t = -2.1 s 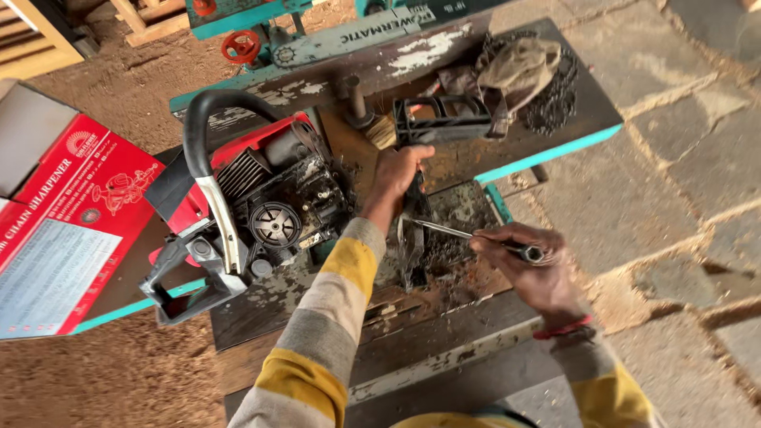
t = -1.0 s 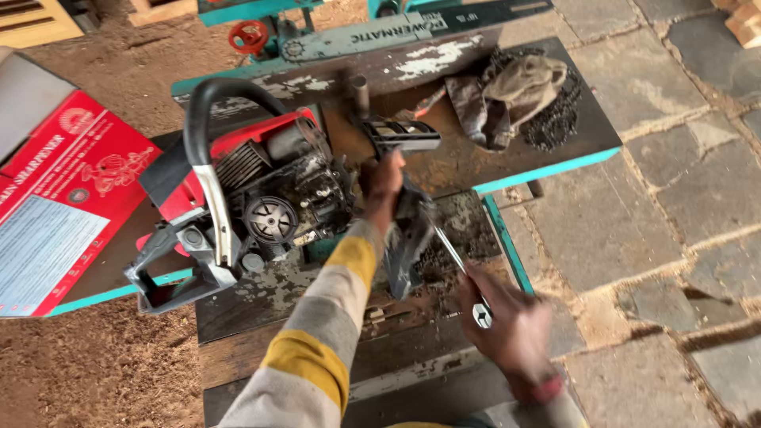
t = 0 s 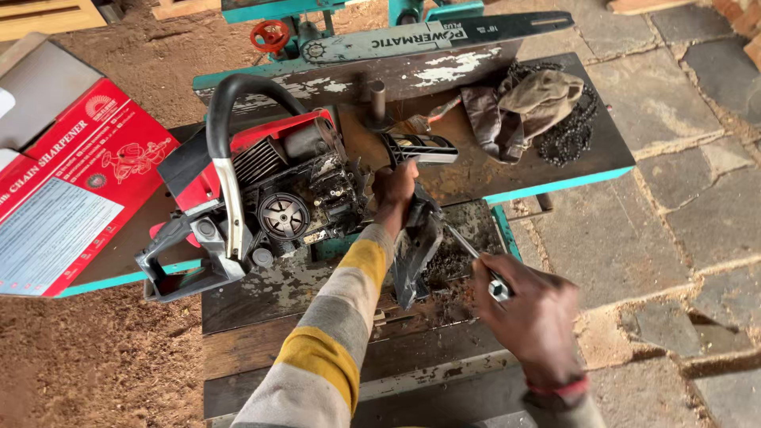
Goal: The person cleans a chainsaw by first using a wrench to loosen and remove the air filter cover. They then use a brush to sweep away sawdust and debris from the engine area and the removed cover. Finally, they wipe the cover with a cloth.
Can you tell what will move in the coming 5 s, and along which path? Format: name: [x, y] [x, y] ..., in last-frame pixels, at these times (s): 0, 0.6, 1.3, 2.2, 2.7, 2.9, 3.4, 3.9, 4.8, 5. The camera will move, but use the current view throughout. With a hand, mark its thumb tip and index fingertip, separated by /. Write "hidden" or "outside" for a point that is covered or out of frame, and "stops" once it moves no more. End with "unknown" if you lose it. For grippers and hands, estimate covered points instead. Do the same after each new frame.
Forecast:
metal T-shaped socket wrench: [476, 257] [479, 261] [472, 257] [476, 264] [474, 246] [490, 235] [491, 216] [477, 215] [488, 236] [513, 258]
right hand: [479, 266]/[482, 263] [486, 269]/[487, 269] [483, 274]/[484, 271] [483, 274]/[483, 274] [481, 260]/[482, 260] [495, 232]/[498, 239] [491, 214]/[500, 215] [481, 210]/[485, 211] [496, 235]/[503, 235] [500, 264]/[515, 265]

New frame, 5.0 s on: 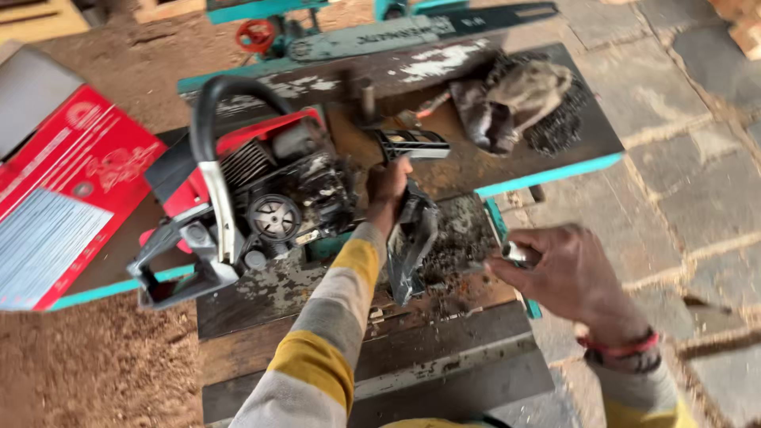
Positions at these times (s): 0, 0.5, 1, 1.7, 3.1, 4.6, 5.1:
black chainsaw side cover with hand guard: [413, 210] [410, 209] [408, 208] [419, 166] [471, 195] [439, 280] [376, 231]
metal T-shaped socket wrench: [505, 252] [488, 230] [474, 249] [565, 281] [543, 292] [565, 252] [488, 124]
left hand: [406, 164]/[399, 176] [403, 162]/[396, 176] [405, 158]/[399, 172] [414, 132]/[409, 146] [473, 199]/[471, 201] [448, 313]/[450, 303] [377, 238]/[371, 232]
right hand: [493, 258]/[507, 259] [461, 244]/[473, 231] [448, 254]/[465, 254] [535, 285]/[523, 276] [481, 273]/[476, 281] [531, 262]/[530, 250] [491, 175]/[475, 148]

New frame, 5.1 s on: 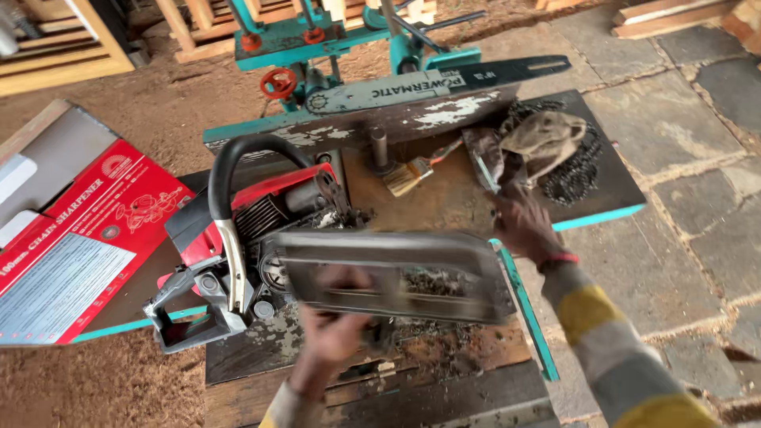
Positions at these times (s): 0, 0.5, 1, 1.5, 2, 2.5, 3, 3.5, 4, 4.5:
black chainsaw side cover with hand guard: [375, 291] [271, 318] [279, 339] [258, 380] [280, 396] [311, 395] [315, 407] [320, 388] [345, 369] [336, 368]
metal T-shaped socket wrench: [491, 181] hidden hidden hidden hidden [476, 160] stops
paintbrush with pale bristles: [421, 166] [418, 156] [367, 164] [347, 182] [354, 192] [460, 200] [445, 342] [433, 191] [454, 164] [468, 235]
left hand: [376, 299]/[369, 293] [232, 304]/[233, 314] [242, 317]/[243, 331] [217, 362]/[221, 371] [235, 375]/[239, 386] [267, 379]/[271, 391] [267, 397]/[267, 410] [275, 376]/[277, 388] [307, 353]/[305, 365] [299, 351]/[297, 362]
right hand: [502, 219]/[485, 191] [442, 158]/[434, 148] [415, 166]/[410, 161] [368, 173]/[362, 167] [369, 180]/[357, 160] [449, 197]/[453, 185] [462, 361]/[452, 350] [437, 190]/[437, 183] [458, 159]/[461, 159] [469, 252]/[468, 245]

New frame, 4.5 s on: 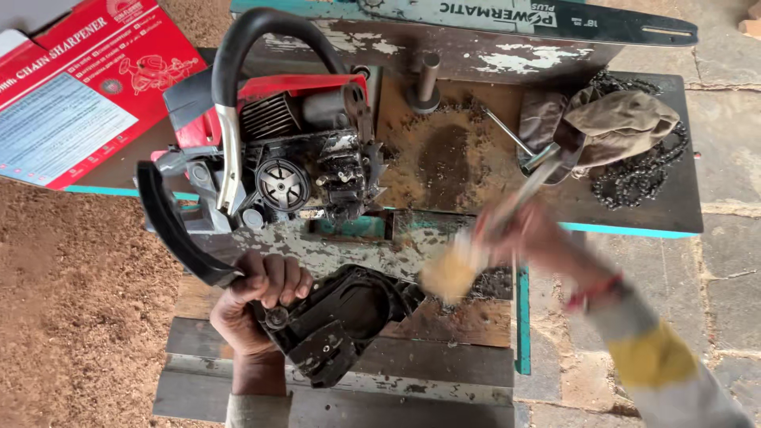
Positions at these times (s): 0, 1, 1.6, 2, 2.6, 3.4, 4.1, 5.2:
black chainsaw side cover with hand guard: [293, 311] [282, 294] [263, 306] [276, 315] [293, 293] [308, 282] [319, 286] [303, 293]
paintbrush with pale bristles: [485, 233] [451, 259] [432, 232] [440, 177] [425, 177] [483, 167] [463, 153] [524, 202]
left hand: [259, 282]/[255, 291] [242, 263]/[239, 277] [223, 279]/[220, 290] [236, 285]/[233, 294] [264, 252]/[262, 264] [279, 252]/[272, 262] [294, 249]/[288, 261] [269, 258]/[265, 270]
right hand: [478, 238]/[480, 231] [441, 260]/[442, 248] [427, 226]/[433, 199] [442, 159]/[446, 157] [451, 175]/[461, 171] [493, 155]/[492, 153] [468, 158]/[471, 163] [523, 205]/[512, 195]

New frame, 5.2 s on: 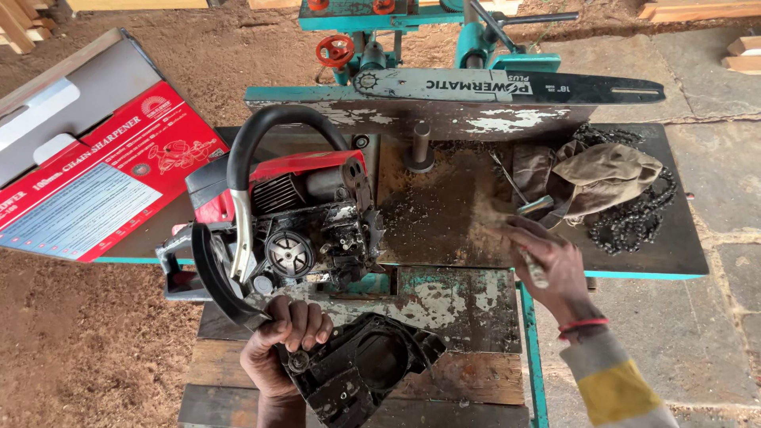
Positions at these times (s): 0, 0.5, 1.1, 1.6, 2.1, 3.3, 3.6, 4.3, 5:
black chainsaw side cover with hand guard: [314, 354] [316, 349] [317, 354] [316, 357] [312, 371] [253, 344] [211, 337] [217, 324] [260, 345]
paintbrush with pale bristles: [517, 241] [464, 254] [432, 214] [421, 253] [422, 262] [424, 227] [461, 180] [531, 207] [517, 252]
left hand: [280, 324]/[277, 335] [287, 321]/[285, 334] [289, 322]/[287, 335] [285, 326]/[283, 337] [281, 344]/[276, 356] [229, 331]/[235, 342] [196, 321]/[195, 335] [196, 304]/[202, 316] [238, 328]/[240, 338]
right hand: [517, 244]/[505, 236] [457, 253]/[450, 258] [427, 213]/[418, 209] [424, 259]/[425, 263] [415, 271]/[415, 275] [408, 235]/[406, 225] [453, 183]/[451, 185] [524, 195]/[539, 190] [471, 258]/[478, 253]

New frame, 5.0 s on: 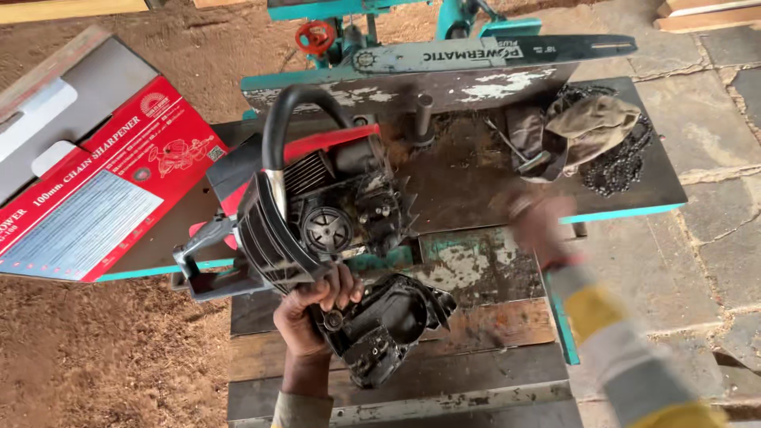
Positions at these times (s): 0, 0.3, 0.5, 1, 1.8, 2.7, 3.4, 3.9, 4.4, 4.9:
black chainsaw side cover with hand guard: [340, 303] [320, 310] [289, 323] [202, 338] [188, 320] [303, 284] [273, 293] [77, 343] [41, 332] [149, 332]
paintbrush with pale bristles: [529, 209] [550, 203] [441, 302] [589, 275] [529, 384] outside outside [556, 313] [311, 315] [579, 266]
left hand: [320, 289]/[318, 301] [298, 297]/[298, 300] [253, 314]/[258, 322] [137, 334]/[151, 348] [154, 287]/[162, 304] [289, 280]/[297, 262] [237, 277]/[252, 294] outside/[19, 326] outside [85, 310]/[111, 314]
right hand: [488, 221]/[493, 216] [532, 209]/[533, 206] [444, 311]/[439, 298] [570, 268]/[565, 264] [519, 328]/[523, 330] outside outside [518, 310]/[521, 307] [286, 323]/[290, 305] [549, 263]/[545, 259]

